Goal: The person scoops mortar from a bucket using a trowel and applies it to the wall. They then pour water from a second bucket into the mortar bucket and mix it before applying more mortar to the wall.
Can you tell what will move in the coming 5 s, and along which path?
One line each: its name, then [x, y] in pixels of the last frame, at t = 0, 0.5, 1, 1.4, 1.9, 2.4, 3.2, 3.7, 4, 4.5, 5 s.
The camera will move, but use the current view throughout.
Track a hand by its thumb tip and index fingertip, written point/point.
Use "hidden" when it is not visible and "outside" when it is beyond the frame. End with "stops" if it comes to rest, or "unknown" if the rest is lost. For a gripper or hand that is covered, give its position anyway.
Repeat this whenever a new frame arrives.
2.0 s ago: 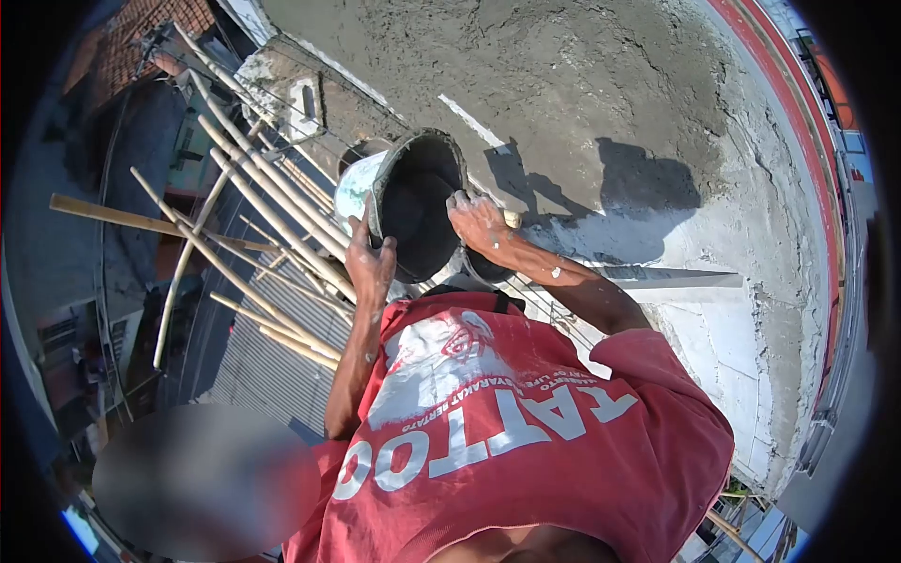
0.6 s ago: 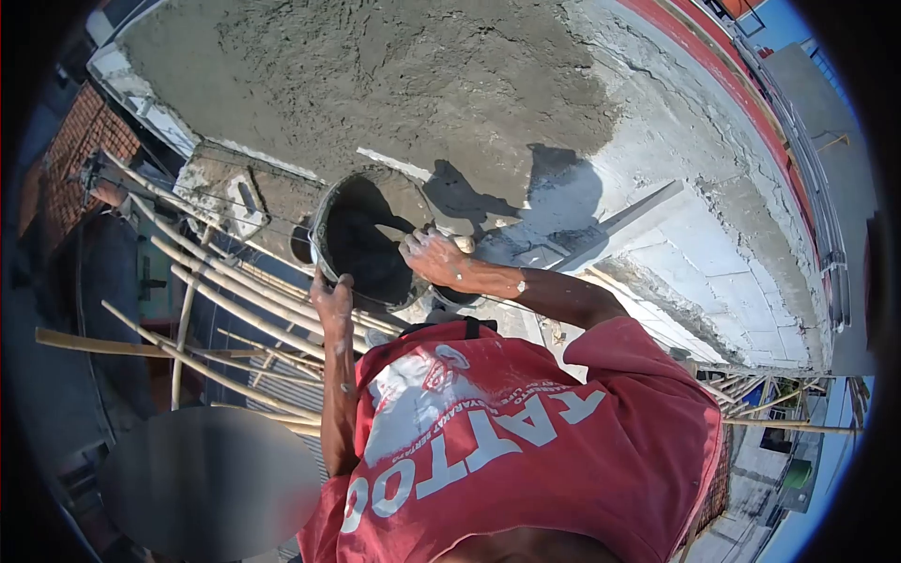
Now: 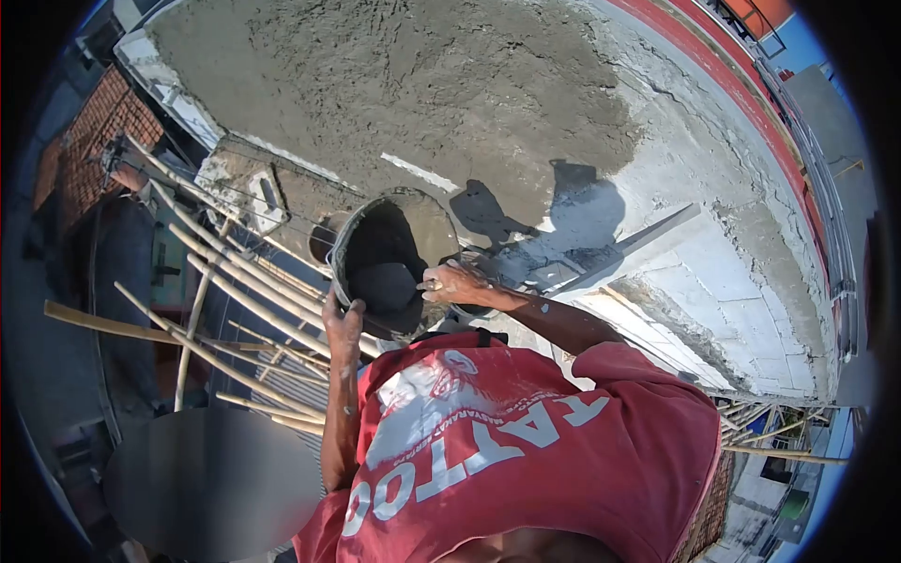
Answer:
white-green mortar bucket: [396, 263] [328, 308] [387, 256] [404, 251] [378, 282] [350, 280] [391, 254] [331, 290] [303, 332] [387, 261] [392, 244]
wooden-handled trowel: [393, 287] [494, 101] [407, 239] [430, 251] [400, 298] [515, 116] [433, 221] [388, 282] [559, 135] [394, 247] [414, 282]
left hand: [361, 305]/[348, 278] [312, 352]/[301, 337] [357, 295]/[349, 271] [386, 287]/[369, 259] [349, 321]/[339, 304] [328, 319]/[317, 303] [381, 293]/[366, 246] [315, 338]/[305, 326] [292, 370]/[281, 359] [356, 300]/[348, 275] [379, 291]/[359, 247]
right hand: [428, 300]/[428, 281] [527, 125]/[530, 130] [428, 274]/[421, 258] [443, 274]/[443, 264] [454, 302]/[452, 288] [554, 157]/[561, 157] [441, 283]/[436, 265] [450, 286]/[452, 282] [584, 173]/[585, 177] [425, 280]/[415, 263] [424, 289]/[423, 270]

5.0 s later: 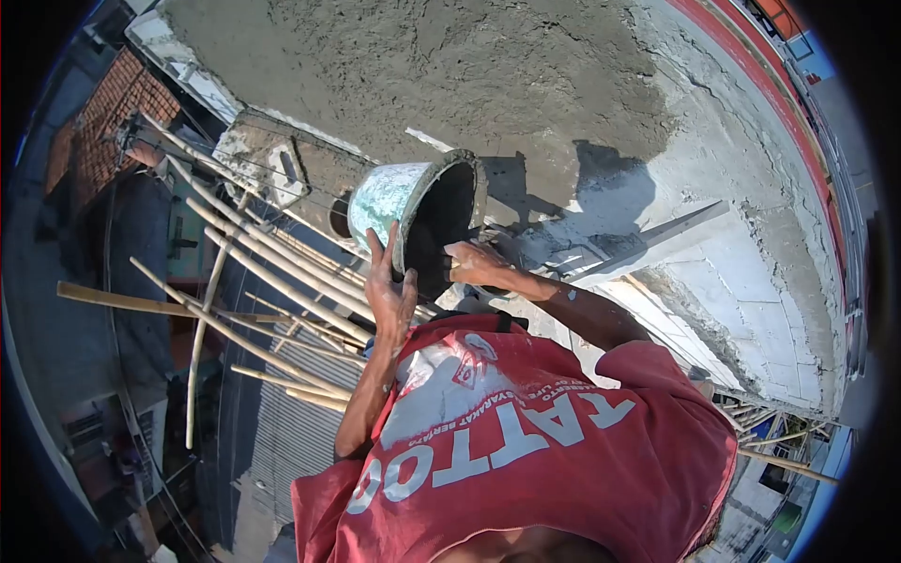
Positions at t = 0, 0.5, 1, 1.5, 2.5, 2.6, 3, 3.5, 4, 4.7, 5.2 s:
white-green mortar bucket: [420, 222] [349, 273] [340, 310] [401, 266] [423, 237] stops
wooden-handled trowel: [439, 262] [452, 258] [636, 191] [506, 302] [507, 246] [508, 245] [496, 269] [488, 274] [492, 261] [456, 223] [507, 308]
left hand: [405, 271]/[386, 225] [335, 318]/[323, 308] [330, 341]/[318, 334] [389, 285]/[384, 283] [449, 256]/[457, 255] [455, 252]/[460, 248] [457, 251]/[458, 247] [456, 252]/[458, 248] [451, 256]/[455, 251] [452, 259]/[463, 256] [465, 239]/[467, 240]
right hand: [450, 270]/[449, 250] [508, 253]/[508, 243] [649, 230]/[651, 234] [515, 326]/[521, 324] [518, 263]/[516, 255] [516, 260]/[514, 253] [504, 284]/[505, 277] [493, 289]/[495, 287] [506, 270]/[511, 269] [469, 230]/[476, 224] [512, 328]/[518, 326]

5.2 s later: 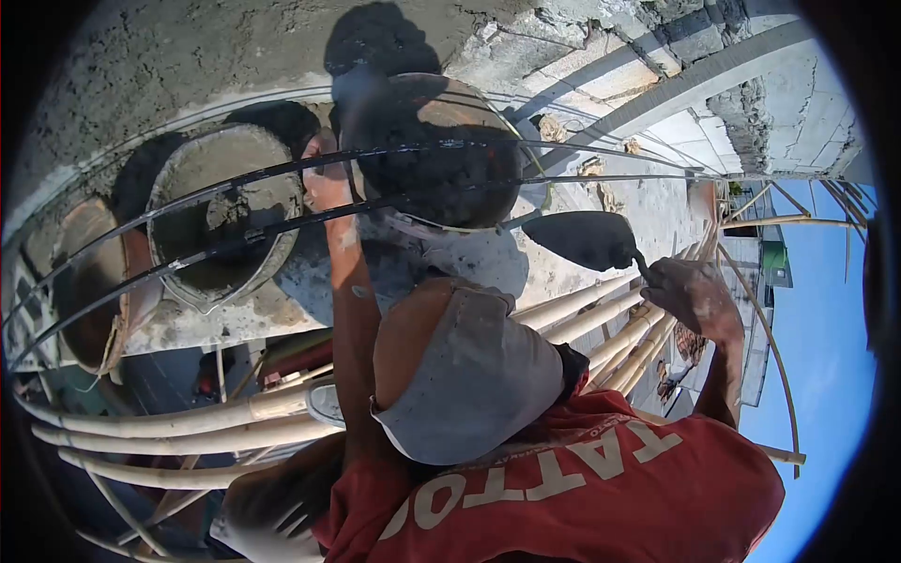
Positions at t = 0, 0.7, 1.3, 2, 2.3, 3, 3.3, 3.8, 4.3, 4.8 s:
wooden-handled trowel: [586, 241] [489, 232] [415, 177] [283, 137] [310, 137] [433, 155] [434, 157] [439, 141] [507, 136] [466, 233]
pale pinkish bucket with dark mortar: [434, 155] [468, 181] [430, 170] [437, 162] [437, 162] [449, 168] [449, 166] [442, 163] [485, 185] [488, 187]
left hand: [325, 134]/[330, 138] [410, 155]/[392, 136] [350, 162]/[341, 155] [312, 220]/[317, 209] [317, 209]/[320, 197] [337, 129]/[332, 141] [330, 133]/[326, 140] [357, 132]/[348, 132] [428, 145]/[419, 137] [455, 154]/[440, 136]
right hand: [651, 290]/[658, 274] [519, 241]/[519, 231] [469, 227]/[466, 219] [356, 207]/[365, 194] [353, 194]/[354, 165] [448, 195]/[454, 185] [449, 196]/[454, 184] [462, 182]/[463, 172] [530, 207]/[531, 184] [489, 252]/[494, 239]

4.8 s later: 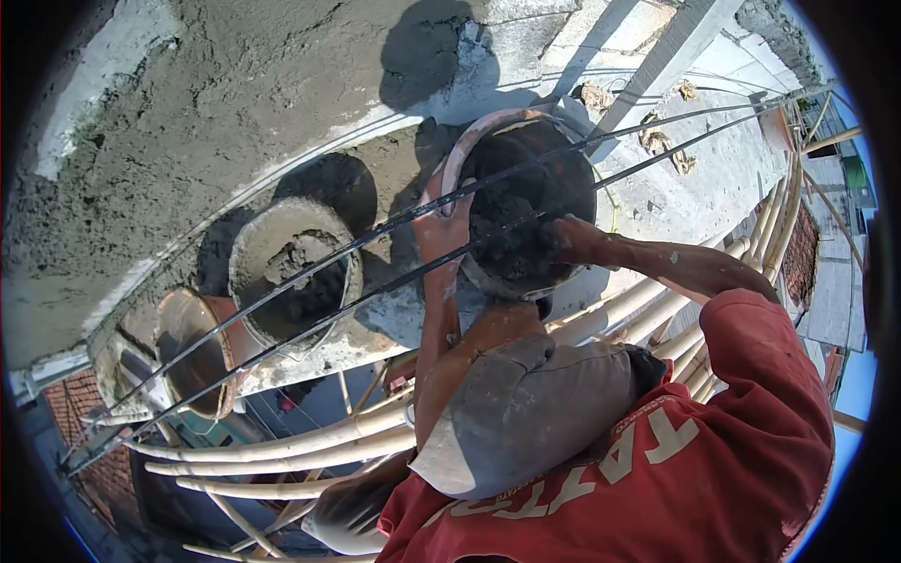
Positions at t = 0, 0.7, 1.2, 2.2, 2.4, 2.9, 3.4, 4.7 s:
wooden-handled trowel: [524, 242] [478, 216] [350, 171] [534, 199] [551, 201] hidden hidden [333, 244]
pale pinkish bucket with dark mortar: [518, 204] [472, 197] [481, 196] [489, 194] [506, 202] [497, 205] [466, 203] [470, 192]
left hand: [473, 182]/[456, 165] [386, 180]/[392, 171] [368, 242]/[378, 221] [412, 187]/[407, 181] [449, 187]/[439, 175] [459, 194]/[435, 175] [383, 207]/[375, 195] [214, 373]/[219, 367]
right hand: [550, 257]/[554, 241] [533, 241]/[546, 236] [421, 210]/[428, 197] [573, 211]/[559, 188] [585, 203]/[585, 192] [533, 272]/[534, 271] [506, 236]/[511, 228] [390, 273]/[402, 268]

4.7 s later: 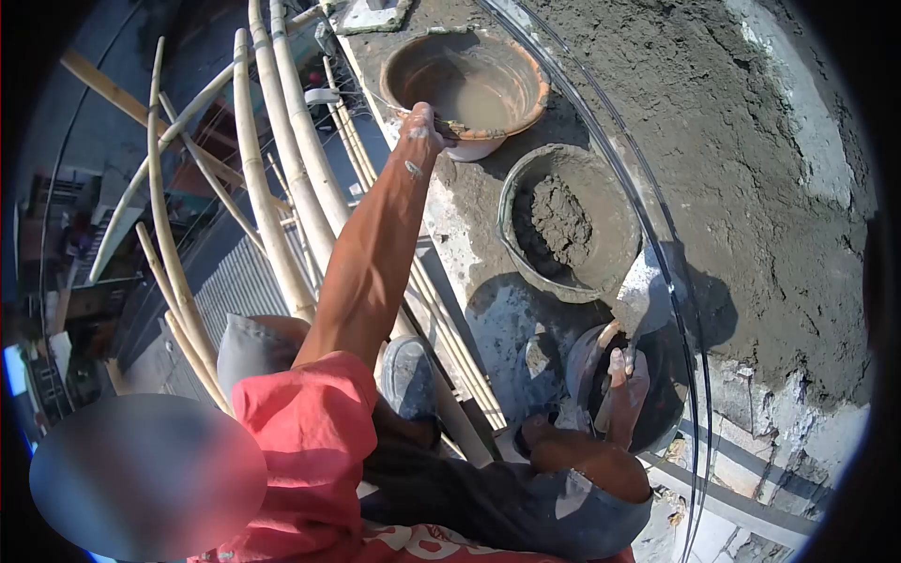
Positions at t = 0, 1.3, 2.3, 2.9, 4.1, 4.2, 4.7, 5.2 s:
white-green mortar bucket: [570, 222] [570, 222] [570, 222] [568, 220] [536, 254] [537, 264] [534, 266] [529, 251]
wooden-handled trowel: [641, 298] [655, 227] [579, 225] [584, 218] [576, 252] [580, 267] [566, 274] [551, 282]
orange water bucket: [465, 90] [579, 107] [464, 77] stops
left hand: [444, 103]/[446, 109] [527, 97]/[527, 74] [424, 90]/[430, 94] [513, 217]/[502, 199] [464, 224]/[468, 234] [470, 237]/[472, 241] [465, 256]/[461, 252] [460, 225]/[460, 237]
right hand: [619, 353]/[618, 360] [642, 305]/[648, 301] [591, 265]/[599, 263] [585, 260]/[586, 267] [587, 302]/[599, 282] [586, 296]/[595, 278] [509, 325]/[519, 329] [566, 290]/[579, 297]

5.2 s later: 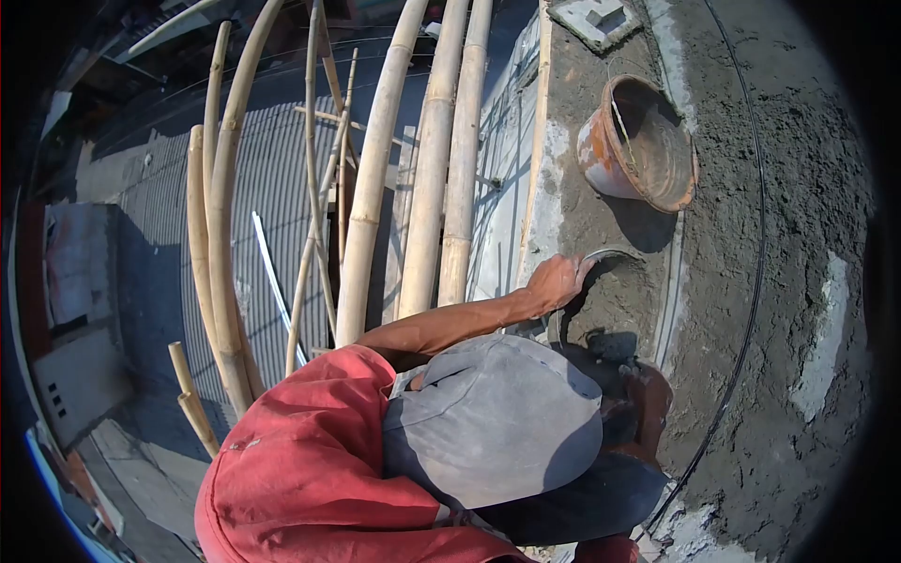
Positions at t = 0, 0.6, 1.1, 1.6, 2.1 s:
white-green mortar bucket: [605, 312] [604, 314] [597, 334] [592, 328] [596, 313]
wooden-handled trowel: [615, 348] [625, 340] [648, 353] [575, 350] [635, 330]
left hand: [591, 264]/[575, 269] [597, 250]/[583, 250] [608, 287]/[592, 283] [588, 278]/[576, 276] [603, 255]/[586, 250]
right hand: [625, 361]/[627, 371] [622, 356]/[625, 354] [627, 386]/[634, 379] [575, 362]/[569, 360] [604, 363]/[608, 361]

